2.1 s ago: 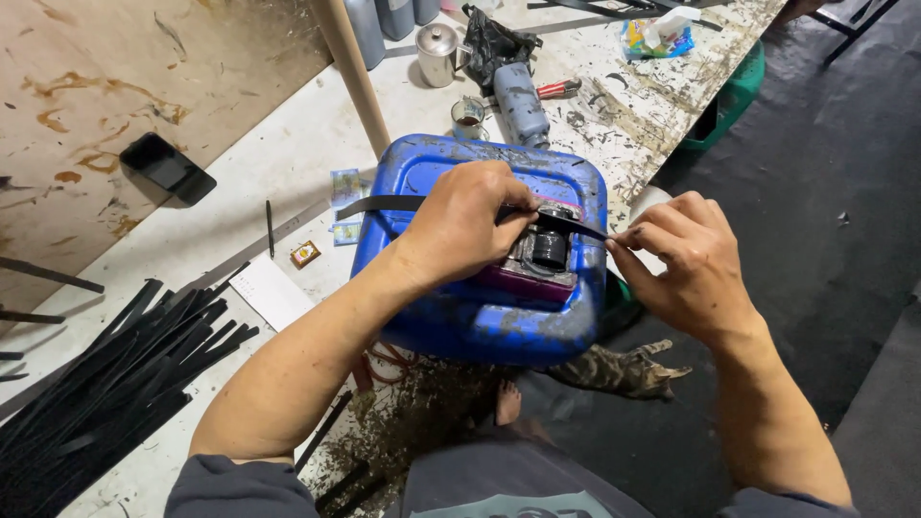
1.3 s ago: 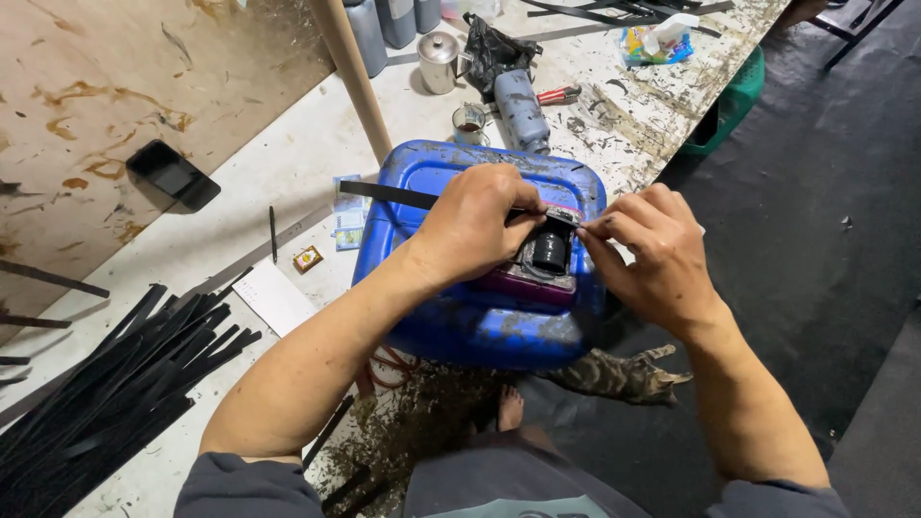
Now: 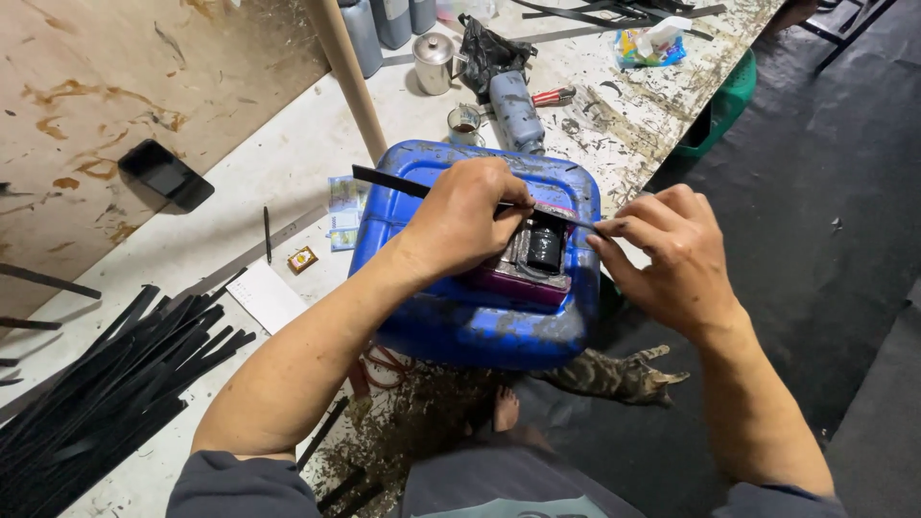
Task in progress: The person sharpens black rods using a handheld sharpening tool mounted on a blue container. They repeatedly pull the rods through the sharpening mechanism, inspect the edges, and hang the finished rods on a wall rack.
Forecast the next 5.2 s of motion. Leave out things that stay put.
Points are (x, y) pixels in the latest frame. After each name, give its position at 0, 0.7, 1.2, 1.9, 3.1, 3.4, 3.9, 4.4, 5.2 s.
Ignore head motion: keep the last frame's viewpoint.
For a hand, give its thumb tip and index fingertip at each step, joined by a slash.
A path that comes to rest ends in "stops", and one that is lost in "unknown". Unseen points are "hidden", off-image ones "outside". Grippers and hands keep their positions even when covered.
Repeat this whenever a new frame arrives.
long black strip: (561, 217) (556, 215) (554, 212) (561, 214) (644, 239) (671, 254) (663, 340) (647, 452) outside
left hand: (521, 212)/(528, 208) (520, 211)/(526, 208) (523, 212)/(531, 210) (525, 211)/(535, 207) (577, 215)/(584, 216) (592, 223)/(622, 196) (633, 330)/(600, 357) (630, 468)/(620, 464) outside
right hand: (594, 230)/(603, 236) (578, 220)/(595, 235) (574, 214)/(587, 226) (587, 222)/(595, 225) (677, 240)/(697, 258) (694, 257)/(715, 274) (684, 350)/(695, 364) (651, 458)/(670, 448) outside

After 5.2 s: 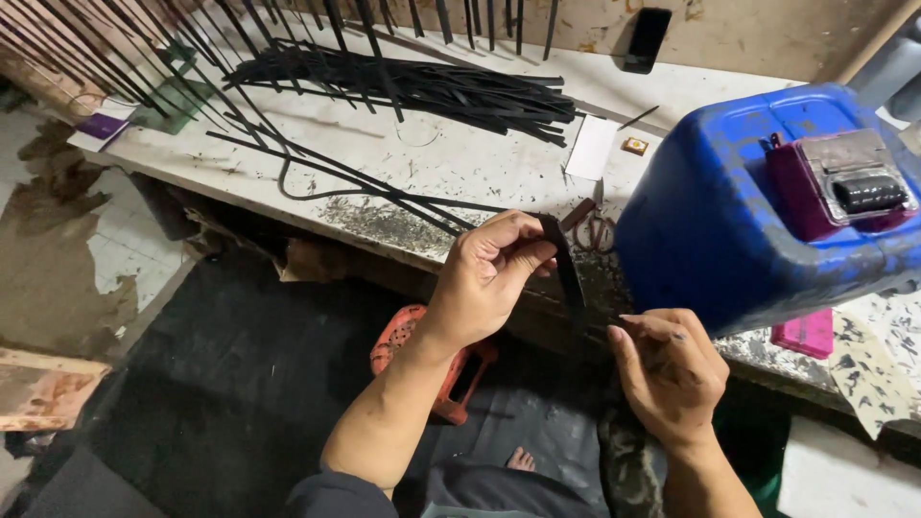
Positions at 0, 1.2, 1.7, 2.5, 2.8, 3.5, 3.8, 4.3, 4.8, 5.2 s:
long black strip: (574, 295) (669, 296) (750, 310) (770, 276) (762, 267) (752, 259) (735, 250) (702, 258) (693, 269) (686, 269)
thin metal applicator stick: hidden hidden hidden outside outside (889, 256) (811, 252) (761, 254) (749, 268) (758, 251)
left hand: (554, 248)/(555, 250) (667, 286)/(669, 293) (746, 300)/(744, 305) (762, 272)/(765, 274) (752, 264)/(757, 260) (754, 237)/(754, 234) (740, 222)/(742, 221) (711, 228)/(716, 226) (702, 235)/(707, 233) (698, 234)/(703, 232)
right hand: (616, 327)/(632, 329) outside (826, 325)/(828, 329) outside outside outside (873, 284)/(874, 278) (823, 281)/(829, 283) (809, 288)/(815, 287) (815, 272)/(823, 270)

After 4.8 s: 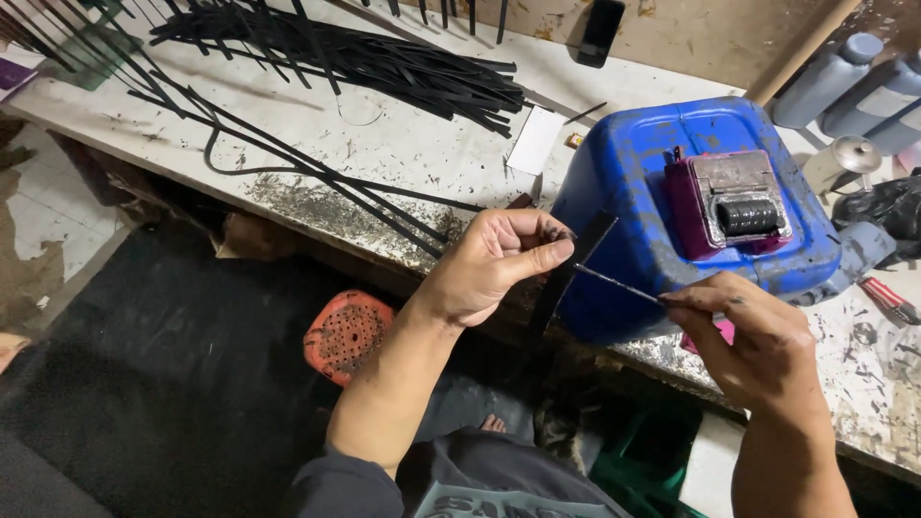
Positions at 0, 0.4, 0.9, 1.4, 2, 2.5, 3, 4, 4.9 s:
long black strip: (557, 283) (551, 284) (544, 273) (492, 265) (461, 276) (445, 294) (429, 289) (509, 284) (477, 300)
thin metal applicator stick: (620, 283) (627, 268) (626, 245) (553, 254) (519, 279) (506, 281) (495, 298) (818, 304) hidden
left hand: (568, 250)/(574, 248) (565, 249)/(570, 246) (552, 245)/(558, 241) (502, 203)/(513, 189) (472, 190)/(482, 171) (460, 180)/(471, 164) (429, 152)/(439, 127) (489, 260)/(487, 252) (460, 277)/(452, 270)
right hand: (670, 308)/(675, 308) (675, 293)/(681, 292) (679, 267)/(685, 277) (615, 255)/(610, 262) (591, 265)/(579, 276) (567, 263)/(562, 269) (553, 281)/(544, 287) (823, 340)/(830, 347) (740, 348)/(737, 349)

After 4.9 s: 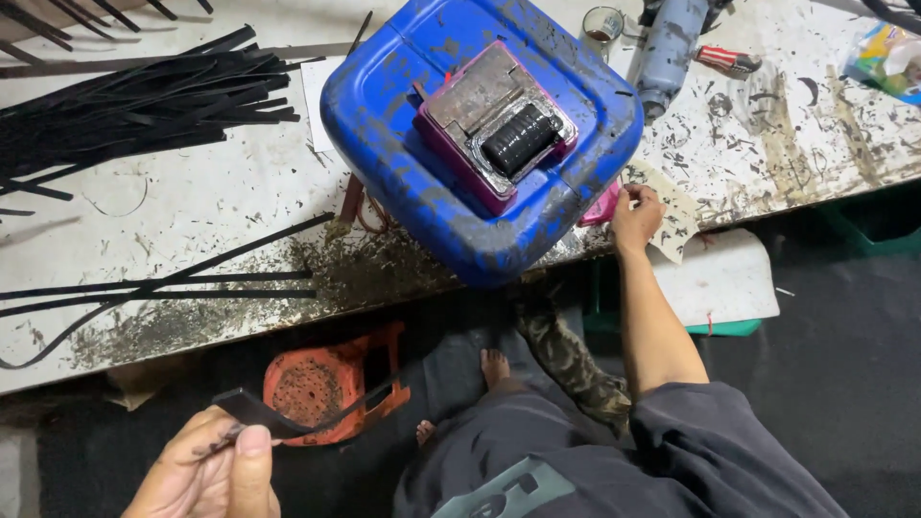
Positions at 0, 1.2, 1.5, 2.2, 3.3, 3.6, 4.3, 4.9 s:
long black strip: (295, 427) (300, 417) (307, 403) (282, 395) (240, 447) (194, 463) outside outside
pink plastic lid: (600, 206) (601, 206) (606, 172) outside (409, 42) (409, 42) (409, 42) hidden
left hand: (253, 427)/(242, 421) (256, 410)/(246, 405) (271, 397)/(258, 387) (253, 399)/(240, 391) (219, 453)/(215, 443) (174, 468)/(183, 464) outside outside
right hand: (625, 189)/(623, 191) (606, 188)/(625, 201) (571, 205)/(615, 187) (666, 19)/outside outside/(375, 30) (335, 7)/outside (236, 462)/(203, 504) (274, 446)/(282, 455)

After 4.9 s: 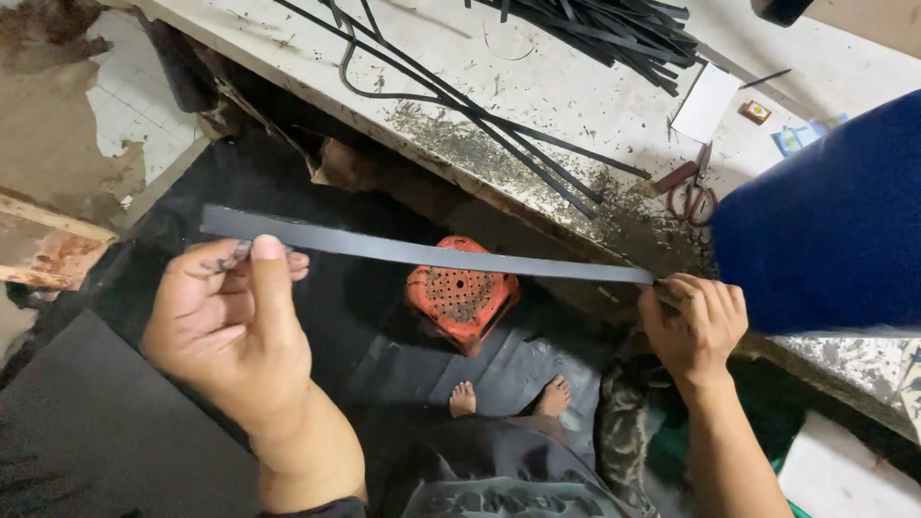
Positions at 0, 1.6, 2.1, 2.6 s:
long black strip: (439, 256) (436, 50) outside outside
left hand: (262, 238)/(251, 249) (251, 114)/(247, 123) outside unknown

